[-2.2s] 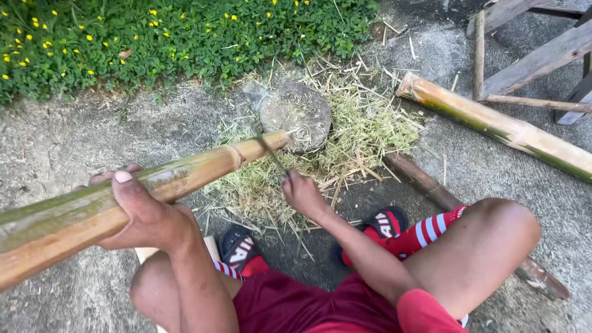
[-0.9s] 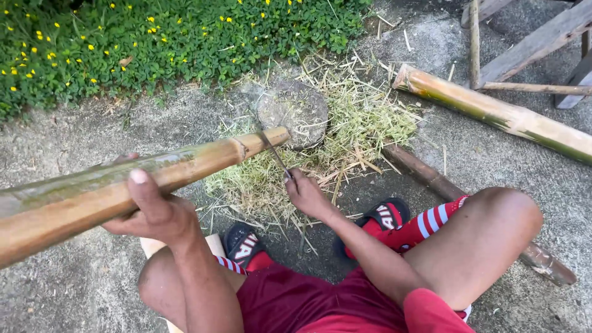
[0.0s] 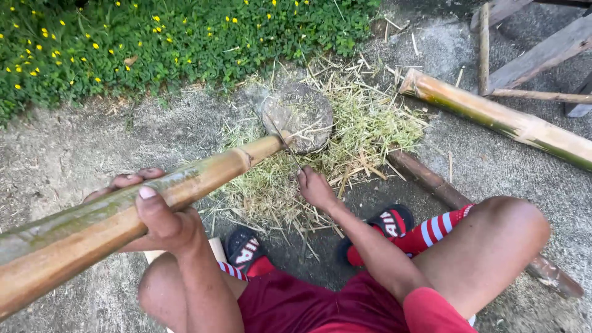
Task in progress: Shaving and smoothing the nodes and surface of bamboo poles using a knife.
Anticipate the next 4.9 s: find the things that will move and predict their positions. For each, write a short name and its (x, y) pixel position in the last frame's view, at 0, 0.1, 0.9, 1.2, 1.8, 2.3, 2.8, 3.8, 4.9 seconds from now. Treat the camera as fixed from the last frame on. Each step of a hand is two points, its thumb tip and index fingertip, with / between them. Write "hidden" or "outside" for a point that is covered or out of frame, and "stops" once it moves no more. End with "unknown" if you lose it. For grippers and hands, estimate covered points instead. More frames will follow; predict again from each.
long knife with wooden handle: (289, 148) (284, 153) (299, 147) (270, 151) (296, 153) (256, 160) (258, 161) (260, 158) (254, 174)
left hand: (140, 190)/(89, 192) (145, 187)/(88, 190) (136, 177)/(85, 178) (135, 177)/(84, 180) (137, 184)/(91, 183) (134, 171)/(110, 181) (148, 178)/(116, 187) (158, 190)/(111, 190) (145, 197)/(92, 197)
right hand: (302, 171)/(300, 175) (298, 174)/(295, 180) (304, 164)/(303, 169) (289, 175)/(287, 179) (306, 176)/(305, 184) (277, 189)/(275, 191) (280, 184)/(281, 182) (286, 183)/(285, 189) (277, 197)/(279, 197)

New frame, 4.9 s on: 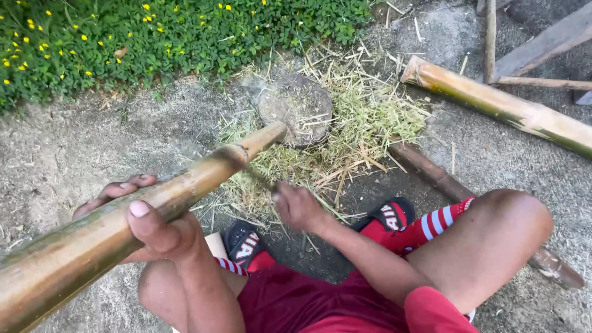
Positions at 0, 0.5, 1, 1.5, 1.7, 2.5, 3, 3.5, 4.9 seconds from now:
long knife with wooden handle: (250, 171) (278, 154) (282, 146) (262, 164) (274, 149) (290, 147) (289, 149) (299, 153) (256, 175)
left hand: (133, 204)/(78, 205) (138, 209)/(84, 203) (134, 209)/(79, 206) (121, 206)/(74, 209) (121, 199)/(72, 202) (113, 201)/(66, 204) (120, 190)/(67, 194) (126, 197)/(67, 201) (140, 205)/(91, 203)
right hand: (274, 194)/(276, 193) (290, 169)/(290, 178) (298, 174)/(294, 173) (281, 180)/(281, 179) (283, 178)/(285, 187) (295, 173)/(293, 179) (302, 173)/(301, 180) (305, 174)/(307, 177) (280, 197)/(283, 199)

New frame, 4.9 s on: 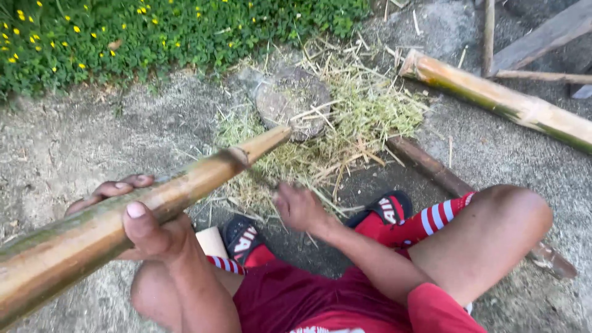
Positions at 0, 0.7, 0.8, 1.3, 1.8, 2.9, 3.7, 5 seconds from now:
long knife with wooden handle: (252, 170) (258, 160) (283, 153) (298, 150) (296, 148) (286, 146) stops
left hand: (131, 204)/(81, 201) (138, 209)/(91, 204) (135, 206)/(81, 199) (120, 209)/(71, 203) (113, 206)/(61, 205) (119, 208)/(71, 204) (115, 207)/(67, 201) (124, 203)/(74, 192)
right hand: (277, 193)/(279, 194) (280, 184)/(281, 186) (295, 173)/(292, 176) (305, 166)/(305, 173) (309, 162)/(309, 159) (300, 160)/(302, 169) (299, 174)/(301, 180) (304, 169)/(305, 177)

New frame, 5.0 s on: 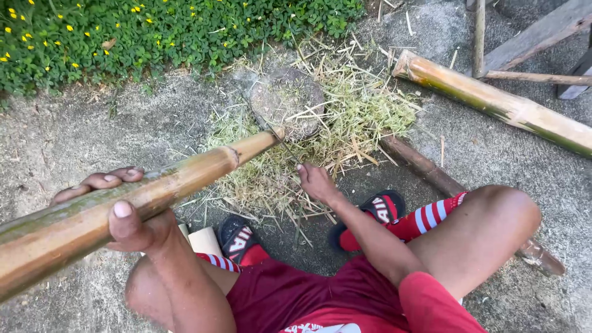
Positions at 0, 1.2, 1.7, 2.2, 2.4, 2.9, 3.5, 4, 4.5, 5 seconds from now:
partly shaved bamboo pole: (165, 189) (160, 194) (162, 186) (157, 188) (155, 187) (153, 190) (154, 187) stops
long knife with wooden handle: (286, 147) (272, 153) (267, 157) (277, 152) (259, 159) (255, 156) (243, 171) (257, 159) (273, 151) (275, 150)
left hand: (120, 200)/(70, 190) (117, 207)/(69, 197) (107, 194)/(59, 193) (103, 196)/(52, 200) (96, 197)/(47, 202) (101, 196)/(54, 198) (98, 188)/(61, 192) (95, 189)/(56, 197) (85, 189)/(51, 197) (89, 186)/(58, 194)
right hand: (301, 168)/(302, 175) (297, 173)/(297, 174) (292, 182)/(289, 180) (296, 173)/(293, 171) (278, 179)/(280, 187) (281, 180)/(284, 184) (272, 191)/(276, 194) (276, 184)/(280, 191) (281, 178)/(285, 182) (290, 179)/(293, 181)

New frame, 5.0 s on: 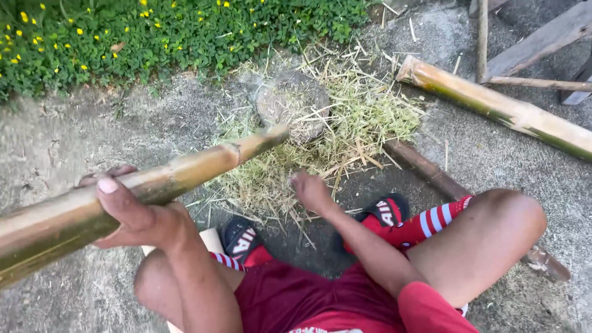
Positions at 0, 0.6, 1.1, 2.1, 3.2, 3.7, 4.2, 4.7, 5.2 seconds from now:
partly shaved bamboo pole: (162, 183) (162, 186) (165, 183) (165, 184) (164, 180) (165, 185) (165, 182) (168, 186) (142, 148)
long knife with wooden handle: (279, 154) (301, 152) (287, 147) (276, 156) (275, 147) (253, 166) (291, 151) (290, 150) (305, 146)
left hand: (104, 182)/(73, 189) (113, 184)/(81, 185) (102, 183)/(80, 188) (107, 186)/(60, 198) (115, 181)/(78, 188) (114, 184)/(85, 187) (105, 182)/(78, 187) (104, 186)/(99, 191) (246, 127)/(203, 139)
right hand: (294, 183)/(297, 186) (313, 170)/(311, 174) (299, 172)/(300, 177) (287, 178)/(287, 173) (296, 174)/(299, 176) (283, 188)/(284, 193) (304, 171)/(303, 178) (304, 170)/(305, 173) (315, 172)/(315, 157)

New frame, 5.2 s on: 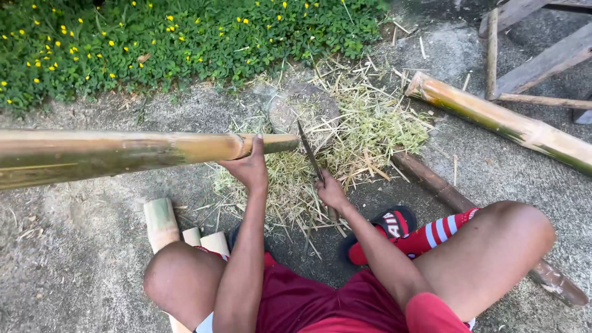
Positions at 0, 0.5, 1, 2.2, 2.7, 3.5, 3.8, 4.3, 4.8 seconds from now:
partly shaved bamboo pole: (157, 151) (243, 108) (302, 151) (296, 145) stops
long knife with wooden handle: (311, 155) (363, 135) (352, 151) (320, 168) (317, 169) stops
left hand: (255, 135)/(214, 145) (275, 143)/(240, 123) (305, 168)/(304, 162) (302, 177)/(291, 172) (301, 174)/(287, 171) stops
right hand: (319, 182)/(320, 166) (354, 145)/(349, 141) (354, 146)/(352, 137) (327, 170)/(321, 164) (325, 171)/(322, 166) (323, 172)/(318, 168) stops

